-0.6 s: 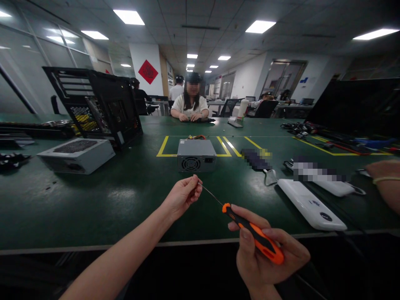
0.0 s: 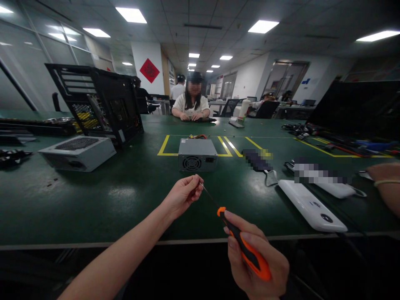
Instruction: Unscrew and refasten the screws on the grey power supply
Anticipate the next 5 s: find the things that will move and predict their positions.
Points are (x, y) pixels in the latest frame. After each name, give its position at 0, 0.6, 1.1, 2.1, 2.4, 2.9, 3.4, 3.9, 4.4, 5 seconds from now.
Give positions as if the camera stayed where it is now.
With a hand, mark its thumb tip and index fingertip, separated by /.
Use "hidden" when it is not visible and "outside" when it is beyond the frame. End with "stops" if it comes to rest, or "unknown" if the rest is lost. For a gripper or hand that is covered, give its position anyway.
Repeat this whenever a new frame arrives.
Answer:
orange and black screwdriver: (234, 229) (227, 234) (228, 234) (223, 215) (221, 215) (220, 199) (217, 184) (215, 182) (219, 173) (211, 171)
small metal screw: hidden (200, 180) (202, 181) (204, 181) (202, 182) (207, 173) (206, 162) (206, 163) hidden hidden
left hand: (201, 176)/(202, 183) (200, 178)/(203, 178) (201, 179)/(201, 182) (202, 176)/(204, 178) (199, 174)/(202, 176) (204, 169)/(206, 172) (189, 166)/(194, 167) (190, 166)/(194, 166) (190, 164)/(195, 161) (198, 171)/(206, 165)
right hand: (230, 239)/(241, 238) (225, 245)/(226, 245) (227, 250)/(230, 246) (227, 220)/(225, 213) (226, 219)/(224, 213) (220, 198)/(220, 195) (217, 184)/(217, 183) (214, 183)/(216, 180) (220, 177)/(218, 169) (210, 183)/(205, 181)

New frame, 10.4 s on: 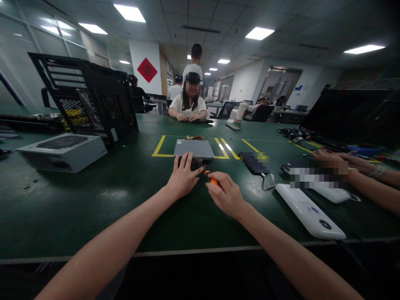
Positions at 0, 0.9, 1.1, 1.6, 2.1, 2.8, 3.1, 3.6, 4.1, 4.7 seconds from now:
left hand: (198, 177)/(204, 167) (198, 177)/(204, 167) (198, 177)/(203, 167) (198, 177)/(203, 166) (192, 168)/(196, 161) (191, 170)/(200, 164) stops

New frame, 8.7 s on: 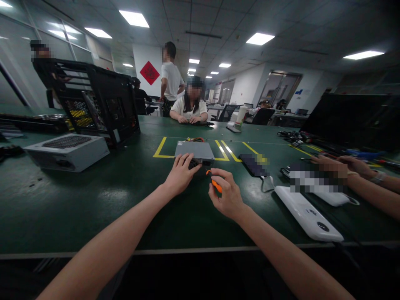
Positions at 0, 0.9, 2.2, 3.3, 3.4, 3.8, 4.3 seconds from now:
orange and black screwdriver: (212, 178) (208, 176) (232, 172) (225, 172) (224, 171) (226, 173) (224, 179)
left hand: (192, 172)/(201, 165) (192, 173)/(201, 165) (187, 178)/(189, 179) (190, 184)/(191, 183) (190, 184)/(192, 183) (191, 180)/(193, 181) (191, 176)/(192, 171)
right hand: (212, 186)/(210, 177) (211, 185)/(206, 179) (230, 177)/(239, 169) (225, 178)/(228, 170) (225, 178)/(227, 170) (226, 178)/(230, 171) (223, 184)/(229, 177)

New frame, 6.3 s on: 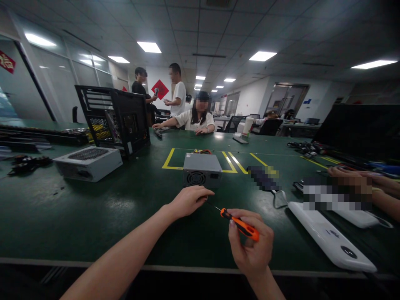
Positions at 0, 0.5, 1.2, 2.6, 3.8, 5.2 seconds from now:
orange and black screwdriver: (233, 218) (238, 219) (239, 220) (234, 227) (234, 201) (229, 193)
small metal screw: hidden hidden hidden (215, 192) (221, 178) hidden
left hand: (206, 199)/(215, 195) (207, 195)/(217, 185) (207, 197)/(219, 189) (210, 184)/(214, 188) (209, 187)/(215, 191) (197, 182)/(204, 170)
right hand: (233, 224)/(240, 218) (239, 225)/(248, 226) (239, 223)/(248, 224) (233, 240)/(234, 248) (235, 207)/(232, 202) (230, 198)/(227, 192)

